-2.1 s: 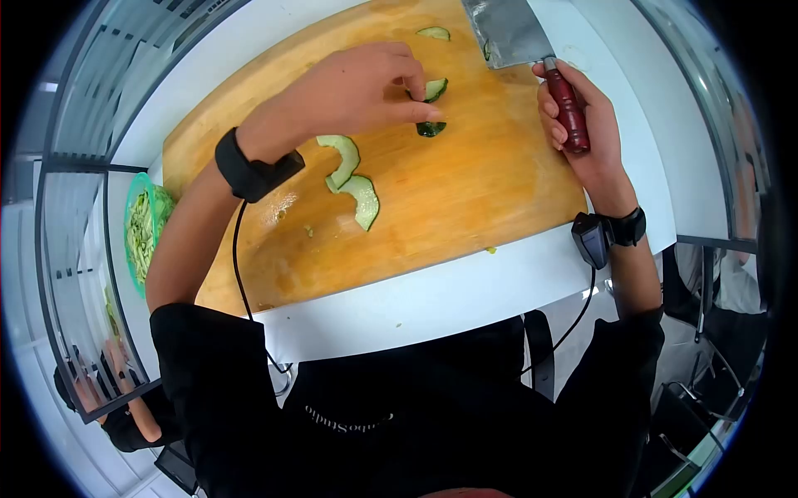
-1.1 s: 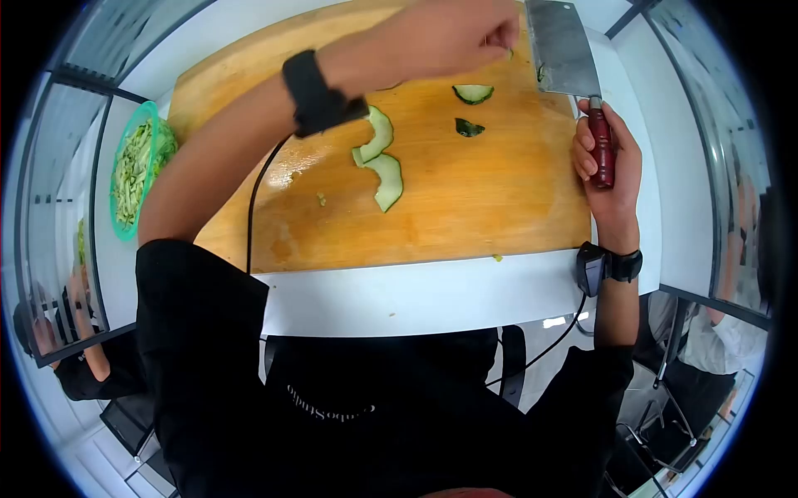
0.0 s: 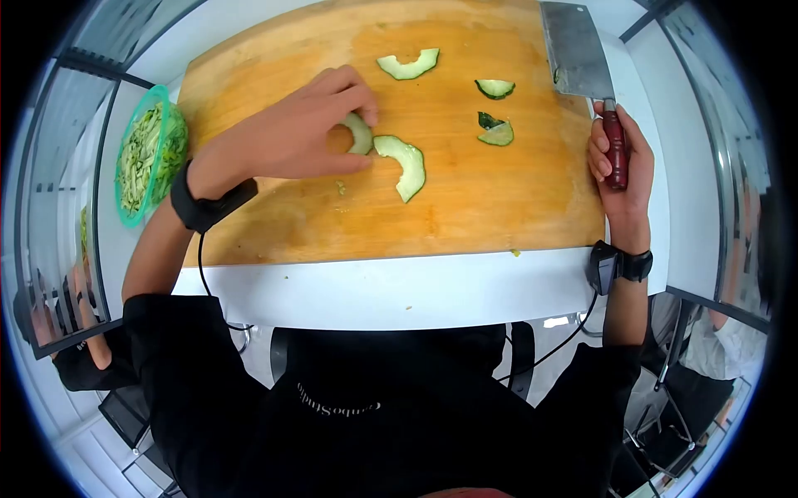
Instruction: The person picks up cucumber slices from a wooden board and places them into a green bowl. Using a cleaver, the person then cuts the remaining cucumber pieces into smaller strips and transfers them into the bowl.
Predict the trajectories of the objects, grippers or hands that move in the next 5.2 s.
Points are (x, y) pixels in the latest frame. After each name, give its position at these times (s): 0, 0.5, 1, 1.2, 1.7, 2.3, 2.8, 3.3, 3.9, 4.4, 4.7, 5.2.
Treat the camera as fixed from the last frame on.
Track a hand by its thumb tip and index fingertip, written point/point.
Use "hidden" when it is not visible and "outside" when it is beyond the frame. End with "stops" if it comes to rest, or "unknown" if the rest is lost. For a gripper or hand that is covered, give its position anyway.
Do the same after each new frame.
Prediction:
cleaver with red handle: (583, 71) (545, 86) (450, 161) (450, 153) (465, 141) (469, 136) (463, 137) (460, 135) (454, 136) (438, 145) stops
curved cucumber slice: (360, 132) (339, 141) stops
left hand: (354, 157)/(362, 122) (366, 236)/(387, 173) (376, 258)/(394, 188) (376, 255)/(393, 189) (384, 249)/(400, 190) unknown
right hand: (619, 110)/(594, 108) (592, 168)/(567, 165) (500, 257)/(490, 249) (497, 245)/(487, 245) (502, 238)/(491, 241) (504, 238)/(492, 237) (503, 236)/(489, 232) (496, 237)/(486, 234) (494, 240)/(484, 237) (481, 233)/(470, 236) (483, 238)/(475, 239) (483, 229)/(473, 235)

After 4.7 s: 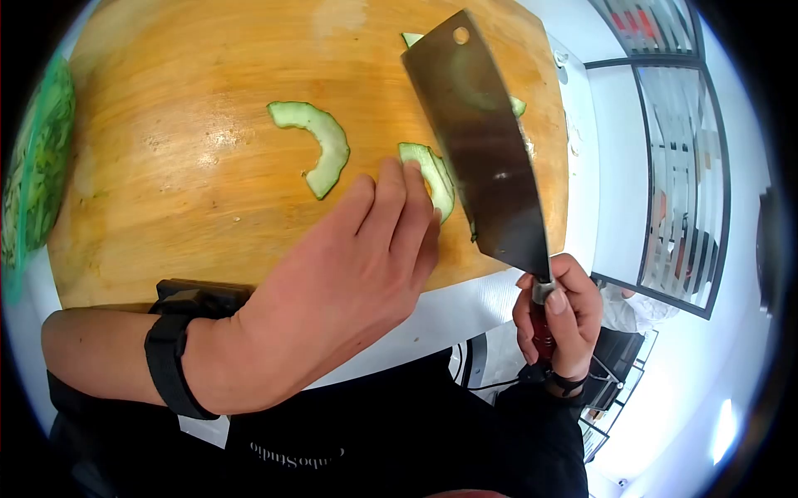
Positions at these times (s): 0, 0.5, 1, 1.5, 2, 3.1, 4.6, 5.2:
cleaver with red handle: (489, 168) (479, 168) (475, 163) (465, 164) (481, 158) (464, 160) (473, 160) (452, 178)
curved cucumber slice: (435, 174) (432, 173) (430, 180) (428, 176) (432, 177) (424, 173) (422, 173) (432, 222)
right hand: (551, 289)/(524, 281) (545, 278)/(518, 276) (544, 275)/(516, 282) (538, 282)/(509, 286) (549, 282)/(517, 282) (539, 278)/(506, 281) (541, 298)/(510, 294) (529, 292)/(494, 294)

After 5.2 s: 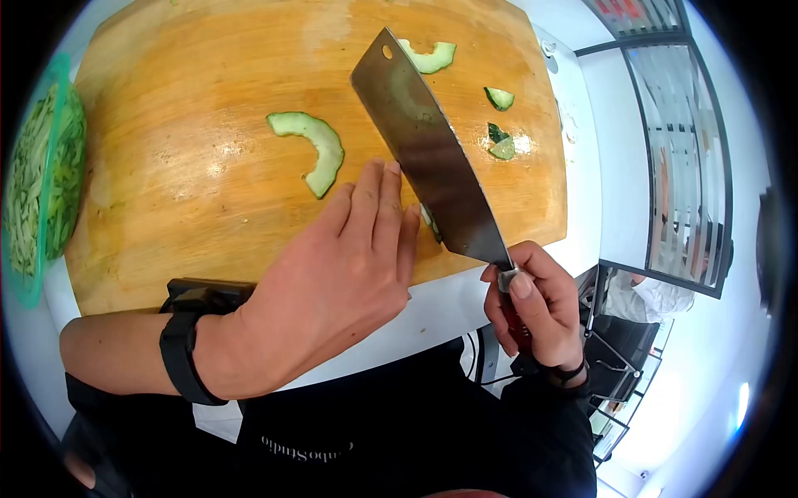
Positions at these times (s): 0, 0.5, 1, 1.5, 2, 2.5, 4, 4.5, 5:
cleaver with red handle: (439, 171) (438, 173) (499, 156) (479, 189) (449, 202) (402, 247) (415, 223) (417, 221) (448, 200)
curved cucumber slice: (425, 214) (427, 193) (429, 171) (428, 173) (426, 171) (396, 262) hidden hidden hidden
left hand: (387, 282)/(390, 207) (373, 283)/(386, 210) (381, 287)/(392, 210) (394, 289)/(400, 208) (401, 277)/(416, 194) (420, 308)/(420, 238) unknown
right hand: (521, 273)/(489, 278) (519, 275)/(488, 280) (565, 242)/(526, 253) (541, 253)/(507, 275) (515, 258)/(483, 288) (482, 266)/(488, 309) (491, 255)/(497, 292) (494, 260)/(483, 300) (496, 277)/(480, 291)

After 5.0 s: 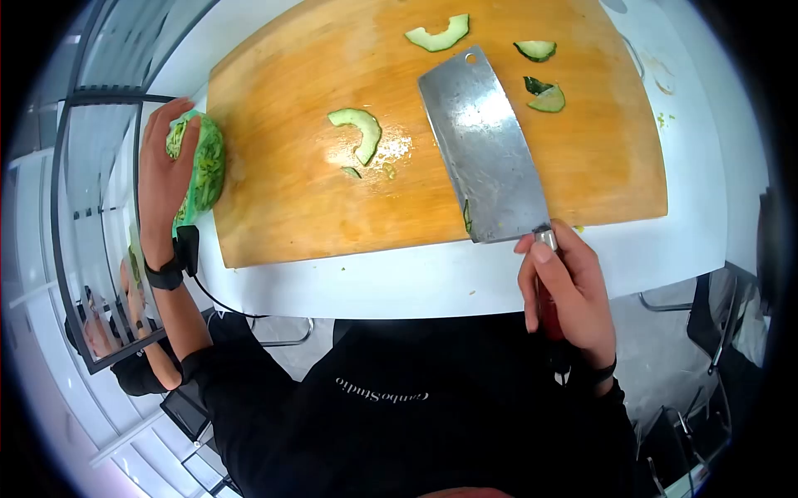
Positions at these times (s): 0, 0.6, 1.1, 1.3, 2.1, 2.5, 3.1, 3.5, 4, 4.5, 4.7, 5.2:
cleaver with red handle: (493, 162) (491, 174) (491, 174) (491, 174) (491, 174) (491, 174) (525, 174) (518, 152) (438, 137) (425, 141) (424, 140) (408, 125)
curved cucumber slice: (367, 127) (368, 126) (366, 131) (365, 133) (370, 146) (411, 163) (426, 170) (430, 176) (428, 165) (433, 164) (430, 163) (430, 171)
left hand: (196, 123)/(192, 105) (365, 156)/(364, 101) (360, 159)/(360, 114) (362, 164)/(358, 116) (362, 140)/(361, 122) (402, 180)/(402, 149) (410, 206)/(410, 147) (412, 247)/(417, 183) (400, 250)/(423, 195) (397, 237)/(427, 196) (395, 236)/(425, 195) (391, 238)/(420, 198)
right hand: (536, 242)/(527, 259) outside unknown

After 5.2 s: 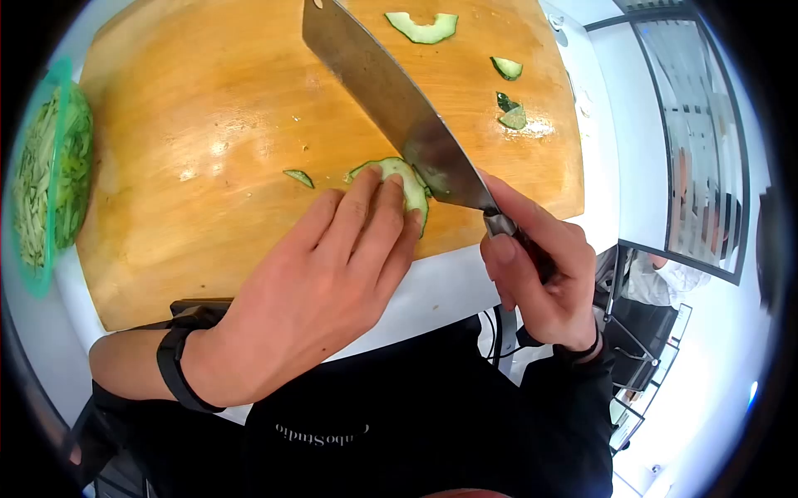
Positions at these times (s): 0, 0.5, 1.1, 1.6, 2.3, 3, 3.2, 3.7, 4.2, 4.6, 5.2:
cleaver with red handle: (409, 124) (423, 141) (435, 120) (431, 131) (414, 147) (422, 150) (405, 158) (402, 166) (402, 169) (400, 174) (403, 168)
curved cucumber slice: (407, 181) (407, 182) (408, 182) (405, 181) (402, 182) (403, 184) (388, 175) (376, 172) (373, 175) stops
left hand: (361, 264)/(399, 213) (365, 264)/(400, 213) (362, 268)/(398, 216) (365, 267)/(397, 218) (362, 270)/(396, 215) (364, 278)/(396, 221) (363, 278)/(394, 221) (362, 278)/(390, 221) (359, 280)/(385, 225) (353, 279)/(377, 228) (352, 281)/(378, 227)
right hand: (509, 242)/(487, 180) (513, 263)/(495, 207) (520, 260)/(507, 197) (524, 269)/(509, 208) (517, 275)/(497, 219) (520, 284)/(503, 227) (514, 287)/(497, 230) (512, 290)/(491, 238) (510, 293)/(491, 241) (510, 299)/(490, 245) (515, 304)/(496, 249)

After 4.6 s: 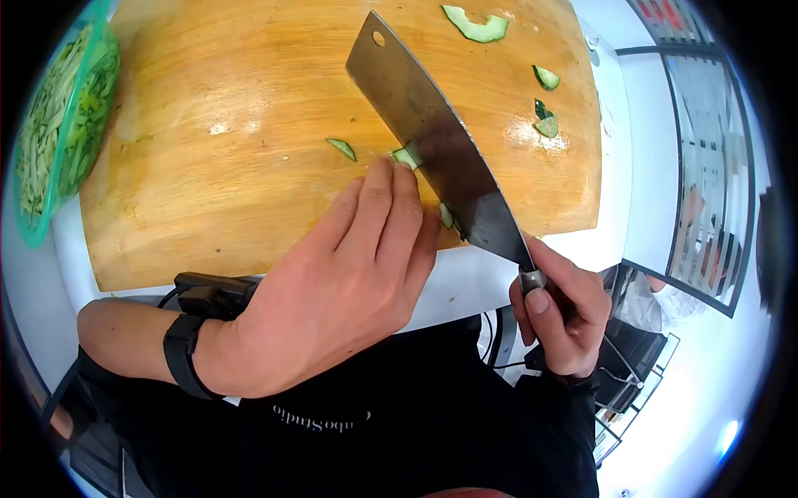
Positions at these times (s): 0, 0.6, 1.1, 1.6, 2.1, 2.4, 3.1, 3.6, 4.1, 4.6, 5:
cleaver with red handle: (446, 159) (453, 153) (439, 166) (516, 144) (487, 167) (459, 179) (451, 185) (455, 181) (450, 175) (449, 180) (440, 185)
curved cucumber slice: (410, 159) (411, 161) (398, 161) (440, 165) (440, 165) (443, 171) (457, 182) (467, 216) (479, 245) (526, 275) (387, 73)
left hand: (381, 260)/(413, 210) (381, 262)/(415, 210) (379, 263)/(418, 208) (377, 257)/(409, 207) (379, 263)/(410, 204) (370, 257)/(411, 201) (399, 258)/(477, 189) (419, 284)/(489, 236) (459, 305)/(497, 263) (470, 298)/(509, 281) (392, 71)/(442, 58)
right hand: (533, 296)/(521, 241) (539, 301)/(528, 245) (525, 295)/(512, 242) (574, 269)/(562, 213) (551, 256)/(525, 215) (515, 266)/(486, 228) (526, 243)/(478, 232) (527, 240)/(482, 224) (527, 238)/(484, 223) (524, 236)/(496, 220) (518, 235)/(496, 210)

